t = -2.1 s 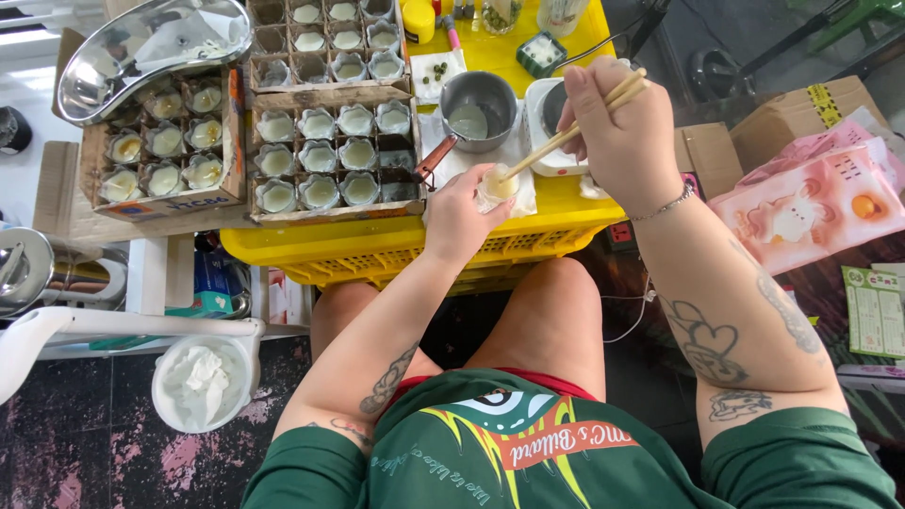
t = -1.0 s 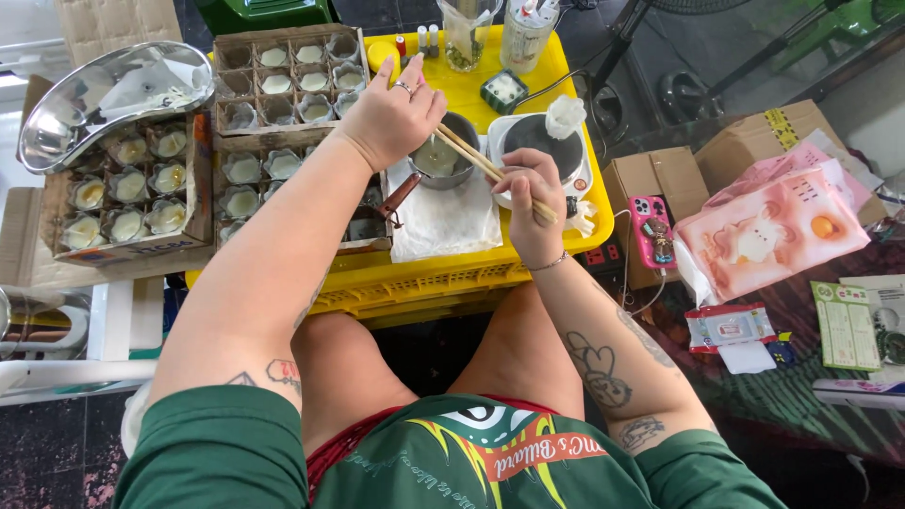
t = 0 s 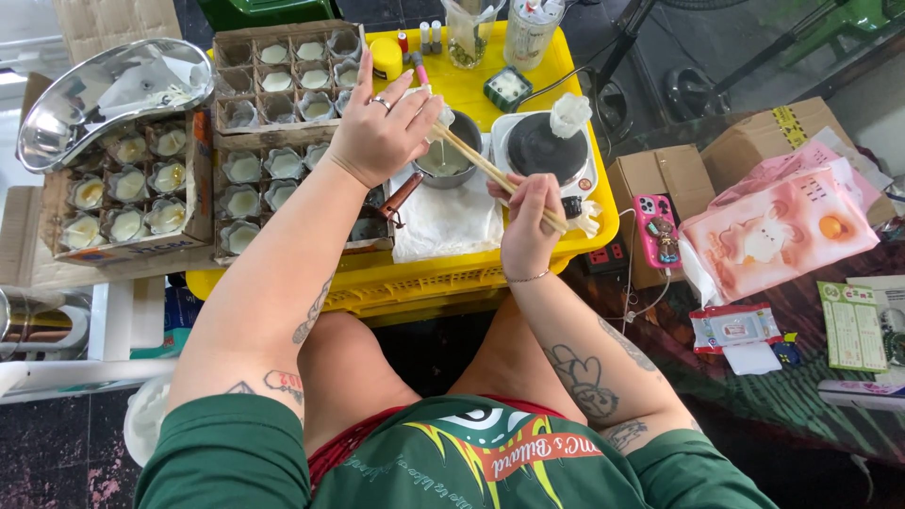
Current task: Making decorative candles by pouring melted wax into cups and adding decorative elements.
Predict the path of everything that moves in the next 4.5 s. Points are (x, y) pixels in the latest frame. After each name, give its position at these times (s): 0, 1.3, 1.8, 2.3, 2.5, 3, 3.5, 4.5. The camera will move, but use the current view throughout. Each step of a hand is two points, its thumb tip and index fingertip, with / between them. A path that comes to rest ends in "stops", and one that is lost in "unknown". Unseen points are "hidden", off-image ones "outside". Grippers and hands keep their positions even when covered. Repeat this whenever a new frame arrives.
pair of wooden chopsticks: (499, 177) (488, 193) (483, 190) (505, 188) (513, 169) (516, 173) (518, 171) (494, 185)
left hand: (423, 137)/(437, 100) (425, 117)/(432, 110) (433, 122)/(438, 113) (430, 127)/(437, 116) (425, 118)/(433, 105) (422, 130)/(435, 108) (423, 127)/(433, 109) (425, 123)/(434, 115)
right hand: (542, 179)/(519, 196) (502, 198)/(493, 213) (489, 199)/(488, 208) (548, 189)/(525, 206) (556, 168)/(529, 182) (572, 170)/(544, 183) (572, 172)/(546, 183) (515, 185)/(503, 202)

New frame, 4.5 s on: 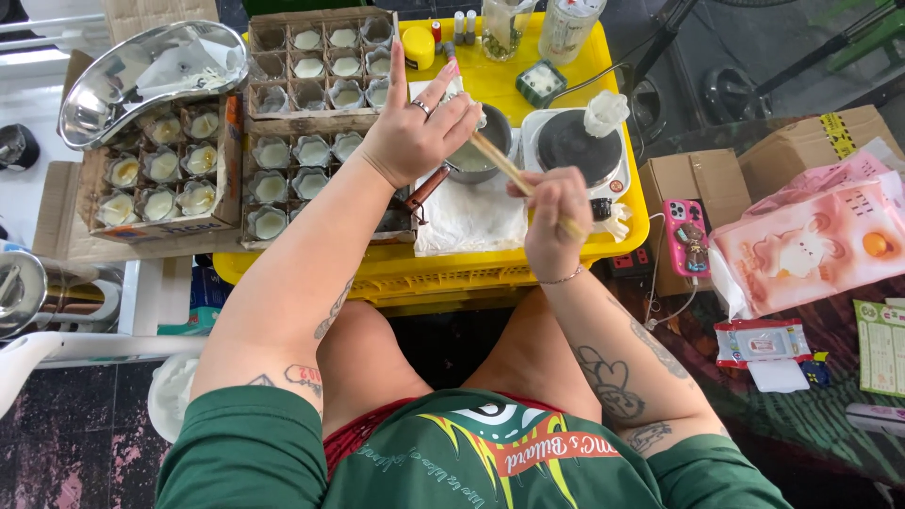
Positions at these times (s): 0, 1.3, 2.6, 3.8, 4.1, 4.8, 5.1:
pair of wooden chopsticks: (525, 184) (530, 199) (517, 191) (515, 191) (519, 193) (513, 195) (510, 197)
left hand: (458, 118)/(468, 109) (457, 111)/(467, 107) (460, 121)/(463, 119) (455, 122)/(462, 120) (439, 125)/(453, 105) stops
right hand: (547, 185)/(532, 202) (565, 204)/(541, 226) (532, 193)/(523, 209) (525, 187)/(521, 203) (527, 190)/(523, 207) (522, 201)/(518, 211) (514, 203)/(514, 216)

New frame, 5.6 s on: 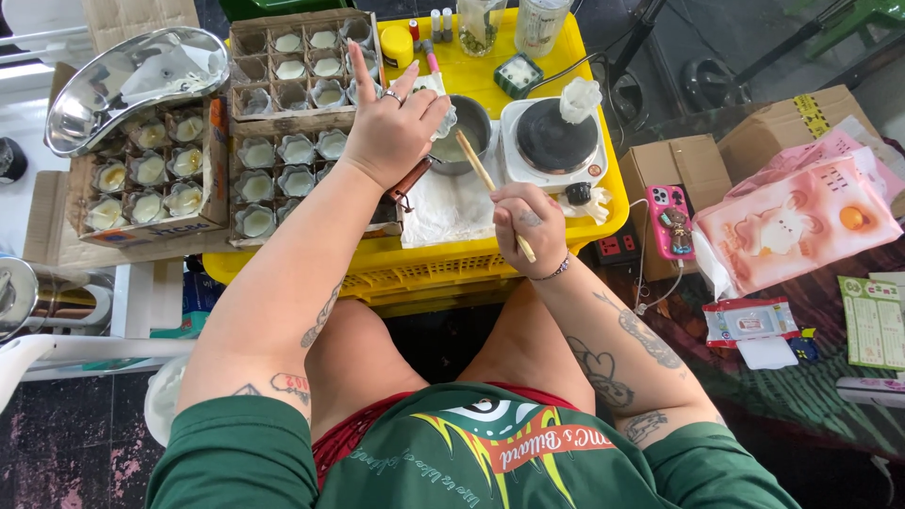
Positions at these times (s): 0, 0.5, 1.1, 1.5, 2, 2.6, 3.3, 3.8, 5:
pair of wooden chopsticks: (495, 195) (486, 196) (492, 192) (498, 197) (504, 200) (502, 208) (509, 206) (505, 200) (521, 195)
fluted glass candle cup: (441, 119) (444, 117) (449, 84) (537, 87) (544, 112) stops
left hand: (420, 123)/(438, 106) (430, 109)/(439, 108) (456, 111)/(442, 64) (532, 119)/(523, 80) (533, 144)/(534, 102) (526, 135)/(532, 90) (520, 130)/(533, 76) (500, 128)/(511, 66) (391, 166)/(354, 139)
right hand: (496, 203)/(500, 211) (484, 207)/(488, 216) (493, 204)/(495, 209) (498, 214)/(497, 217) (497, 210)/(498, 213) (494, 216)/(494, 220) (503, 210)/(501, 217) (504, 209)/(500, 216) (542, 208)/(526, 213)

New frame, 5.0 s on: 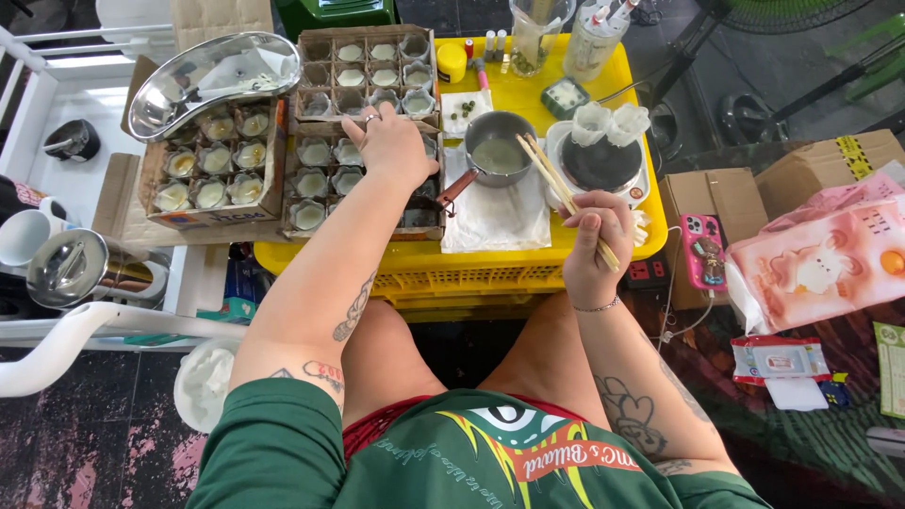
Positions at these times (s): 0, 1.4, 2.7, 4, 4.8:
pair of wooden chopsticks: (568, 202) (655, 230) (565, 208) stops
fluted glass candle cup: (423, 147) (523, 218) stops
left hand: (436, 170)/(403, 142) (530, 239)/(511, 210) (536, 241)/(519, 209) stops
right hand: (590, 215)/(571, 221) (722, 218)/(684, 233) (550, 188)/(569, 204) (566, 173)/(571, 194) (565, 174)/(568, 200)

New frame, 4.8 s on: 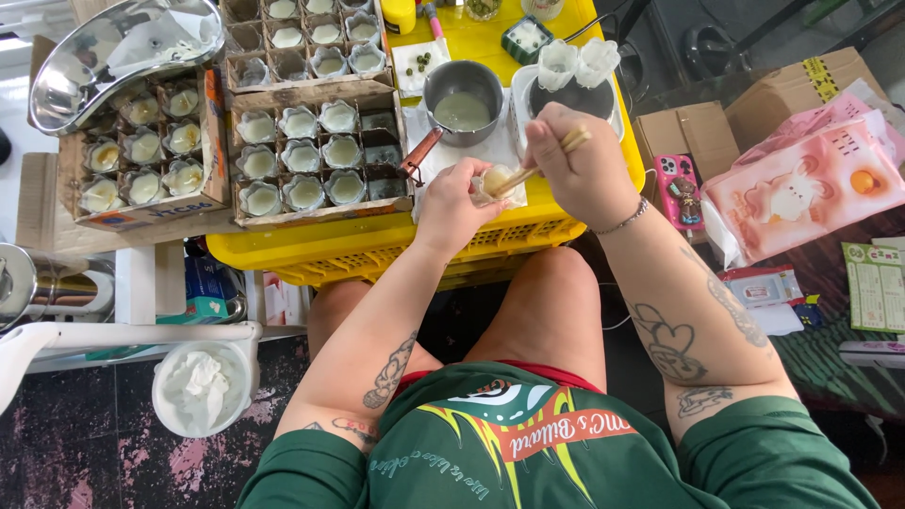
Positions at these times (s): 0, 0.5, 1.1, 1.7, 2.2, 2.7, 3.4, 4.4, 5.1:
pair of wooden chopsticks: (537, 165) (534, 163) (539, 151) (539, 146) (536, 135) (529, 142) (525, 143) (531, 156) (522, 158)
right hand: (529, 127)/(535, 156) (516, 130)/(530, 157) (522, 115)/(538, 143) (530, 104)/(543, 141) (521, 85)/(536, 121) (509, 92)/(527, 126) (506, 92)/(524, 128) (513, 106)/(533, 140) (505, 117)/(524, 144)

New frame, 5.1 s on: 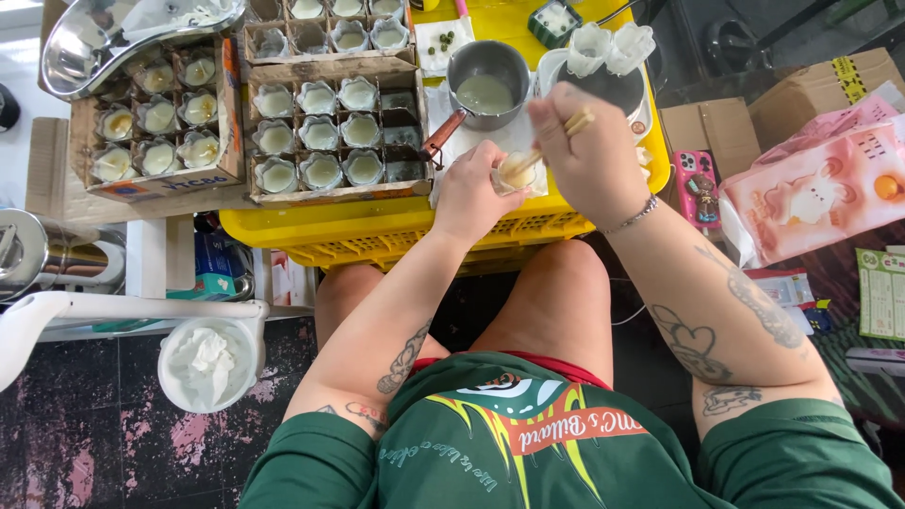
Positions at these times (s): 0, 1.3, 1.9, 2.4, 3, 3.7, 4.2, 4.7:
pair of wooden chopsticks: (547, 147) (543, 149) (536, 126) (530, 141) (546, 156) (558, 148) (575, 128) (605, 26)
fluted glass candle cup: (515, 173) (518, 173) (520, 179) (521, 176) (518, 178) (518, 176) (518, 167) (502, 91)
left hand: (527, 191)/(500, 164) (525, 194)/(505, 160) (528, 201)/(511, 166) (527, 200)/(510, 164) (524, 201)/(510, 165) (526, 201)/(512, 164) (530, 193)/(513, 157) (511, 111)/(497, 70)
right hand: (532, 103)/(549, 132) (520, 123)/(531, 136) (500, 95)/(518, 112) (495, 125)/(517, 135) (516, 146)/(538, 151) (534, 112)/(552, 136) (569, 77)/(572, 112) outside/(607, 5)

